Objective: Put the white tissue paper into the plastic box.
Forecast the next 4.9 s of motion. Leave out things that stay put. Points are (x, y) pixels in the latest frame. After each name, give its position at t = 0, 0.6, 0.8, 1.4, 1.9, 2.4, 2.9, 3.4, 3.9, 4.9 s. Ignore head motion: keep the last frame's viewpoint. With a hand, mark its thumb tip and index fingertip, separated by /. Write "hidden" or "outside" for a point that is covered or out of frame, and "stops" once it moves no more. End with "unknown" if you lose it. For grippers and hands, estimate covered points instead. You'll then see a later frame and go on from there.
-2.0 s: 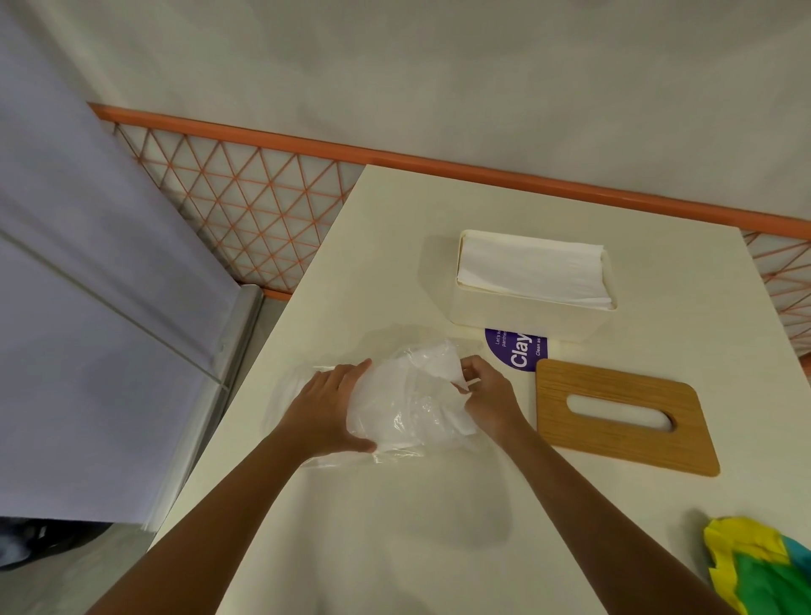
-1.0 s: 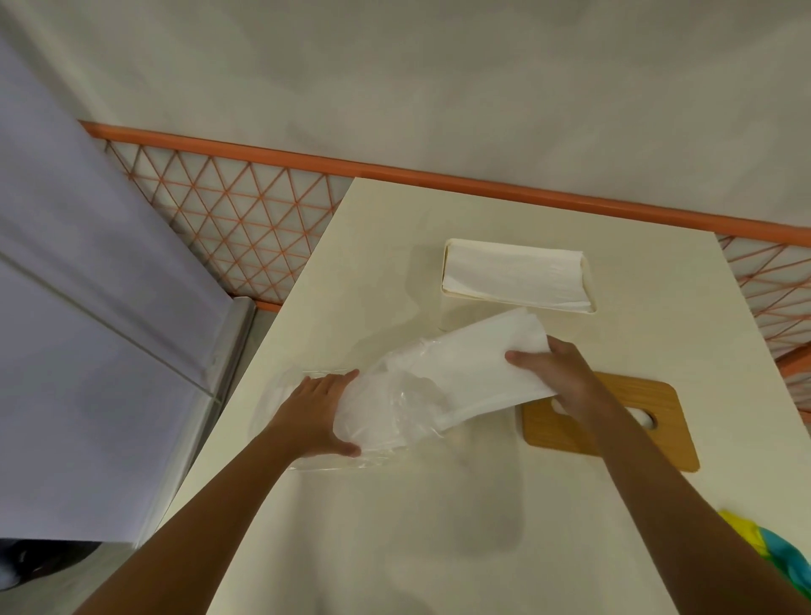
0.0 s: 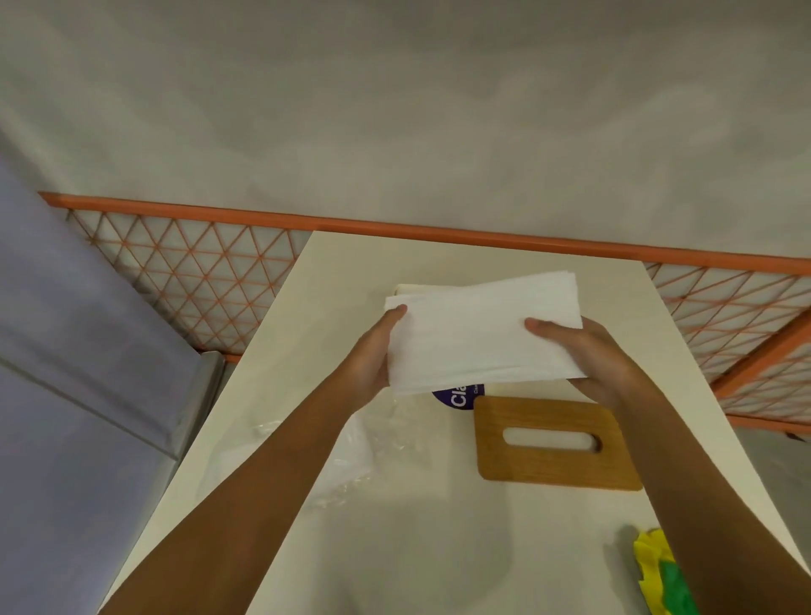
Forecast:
thick white tissue stack: (484, 332) (474, 283) (466, 302) (456, 314) (460, 317) (450, 312) (458, 313) stops
thin white tissue stack: (340, 462) (340, 462) (340, 462) (340, 462) (340, 462) (340, 462) (340, 462) (340, 462) (334, 454) (460, 391)
left hand: (406, 309)/(416, 317) (419, 270)/(410, 267) (419, 290)/(404, 289) (407, 309)/(407, 271) (417, 327)/(419, 308) (413, 316)/(413, 298) (352, 391)/(338, 364) (331, 495)/(313, 409) (333, 495)/(315, 409) (346, 417)/(320, 382)
right hand: (524, 323)/(526, 311) (510, 279)/(515, 269) (505, 293)/(508, 285) (504, 317)/(511, 294) (497, 312)/(507, 296) (481, 313)/(481, 301) (410, 411)/(399, 407) (354, 442)/(371, 423) (349, 443)/(353, 442) (509, 359)/(502, 350)

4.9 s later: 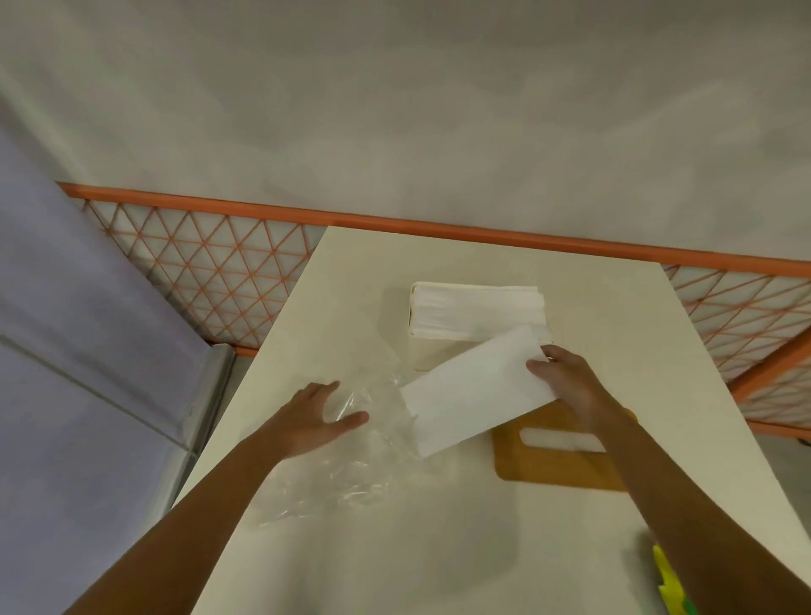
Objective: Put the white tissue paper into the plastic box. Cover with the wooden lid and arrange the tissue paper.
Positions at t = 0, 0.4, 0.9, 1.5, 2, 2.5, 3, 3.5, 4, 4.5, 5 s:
clear plastic bag: (342, 450) (369, 458) stops
thin white tissue stack: (479, 391) (519, 311) (484, 313) (483, 311) (480, 317) (493, 310) (481, 307) stops
slotted wooden lid: (561, 444) (561, 444) (561, 444) (561, 444) (561, 444) (561, 444) (561, 444) (568, 445) (564, 355) (483, 315) (481, 311)
left hand: (366, 414)/(339, 377) (443, 309)/(426, 308) (435, 298)/(421, 288) (461, 306)/(459, 276) (468, 327)/(465, 302) (474, 311)/(468, 292) (512, 396)/(494, 376) (521, 430)/(499, 408) (484, 342)/(484, 314) (414, 317)/(418, 298) (412, 305)/(417, 289)
right hand: (530, 360)/(523, 350) (584, 302)/(579, 292) (536, 310)/(552, 293) (516, 304)/(515, 283) (500, 315)/(504, 298) (528, 299)/(526, 290) (614, 407)/(619, 391) (610, 449)/(646, 452) (609, 362)/(643, 363) (529, 309)/(548, 315) (524, 304)/(546, 314)

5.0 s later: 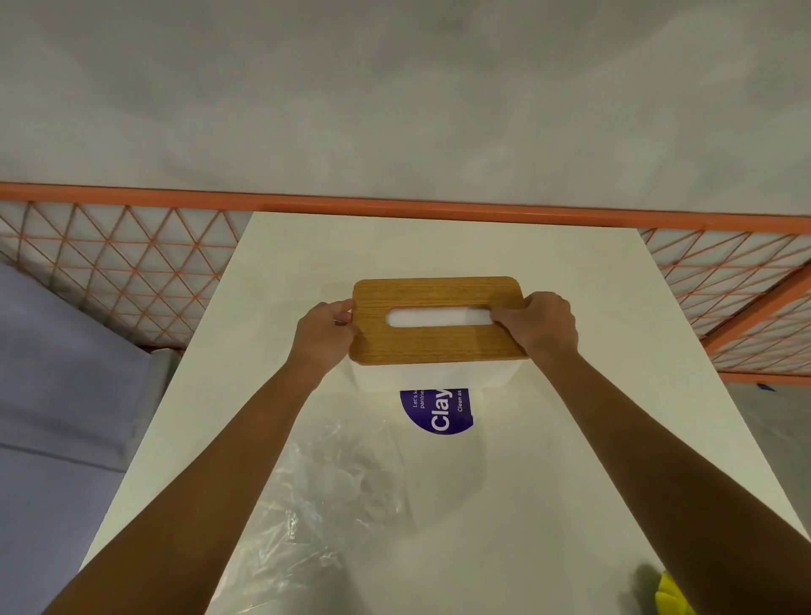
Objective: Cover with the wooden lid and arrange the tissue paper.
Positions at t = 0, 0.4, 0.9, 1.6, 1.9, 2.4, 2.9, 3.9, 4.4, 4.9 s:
thin white tissue stack: (437, 317) (437, 317) (437, 317) (437, 316) (437, 317) (435, 320) (433, 328) (457, 326) stops
left hand: (351, 321)/(357, 297) (350, 321)/(348, 299) (349, 322)/(344, 306) (358, 284)/(358, 285) (359, 286)/(362, 287) (357, 330)/(350, 326) (358, 361)/(358, 345) (432, 321)/(444, 316) (442, 321)/(440, 322) (446, 318)/(440, 321)
right hand: (490, 304)/(516, 312) (487, 302)/(513, 307) (491, 302)/(517, 295) (504, 275)/(507, 286) (505, 275)/(506, 282) (517, 321)/(510, 313) (518, 345)/(516, 334) (479, 298)/(482, 281) stops

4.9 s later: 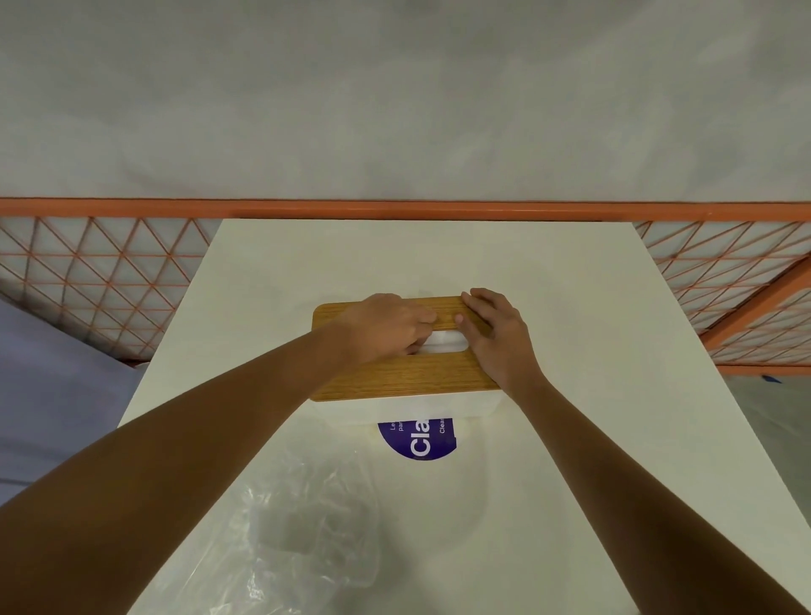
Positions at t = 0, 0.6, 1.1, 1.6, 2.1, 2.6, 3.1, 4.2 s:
thin white tissue stack: (440, 341) (414, 338) (420, 337) (427, 337) (427, 332) (435, 334) (409, 333) (427, 321)
left hand: (422, 332)/(417, 335) (405, 318)/(406, 316) (402, 335)/(393, 325) (401, 317)/(412, 303) (409, 316)/(409, 313) (423, 321)/(428, 288) (416, 308)/(417, 304) (427, 320)/(388, 294)
right hand: (458, 314)/(461, 291) (458, 314)/(461, 292) (459, 315)/(462, 292) (459, 314)/(462, 291) (460, 312)/(463, 295) (458, 313)/(461, 299) (439, 319)/(440, 324) (439, 290)/(439, 298)

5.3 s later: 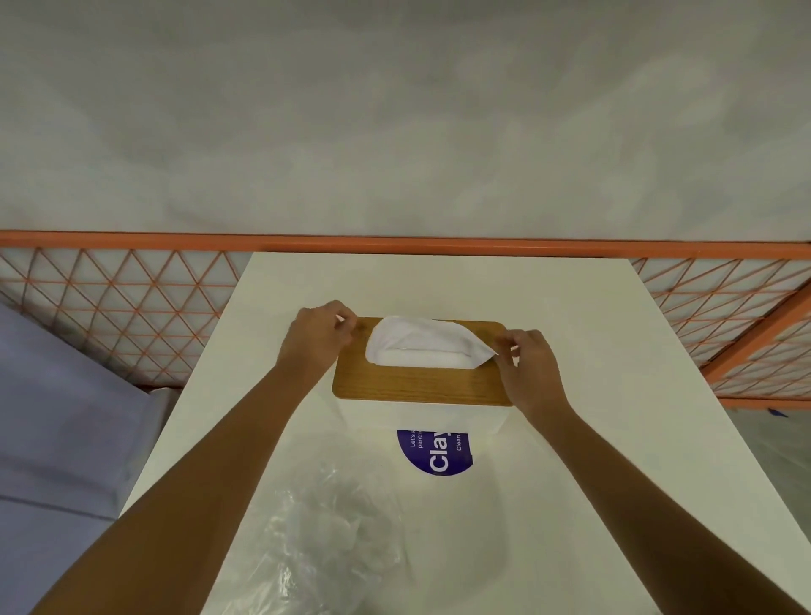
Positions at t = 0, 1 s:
thin white tissue stack: (426, 344) (445, 260)
slotted wooden lid: (423, 361) (444, 277)
white plastic box: (422, 413) (441, 310)
left hand: (353, 317)/(350, 317) (377, 287)/(375, 286)
right hand: (498, 344)/(498, 333) (504, 285)/(513, 286)

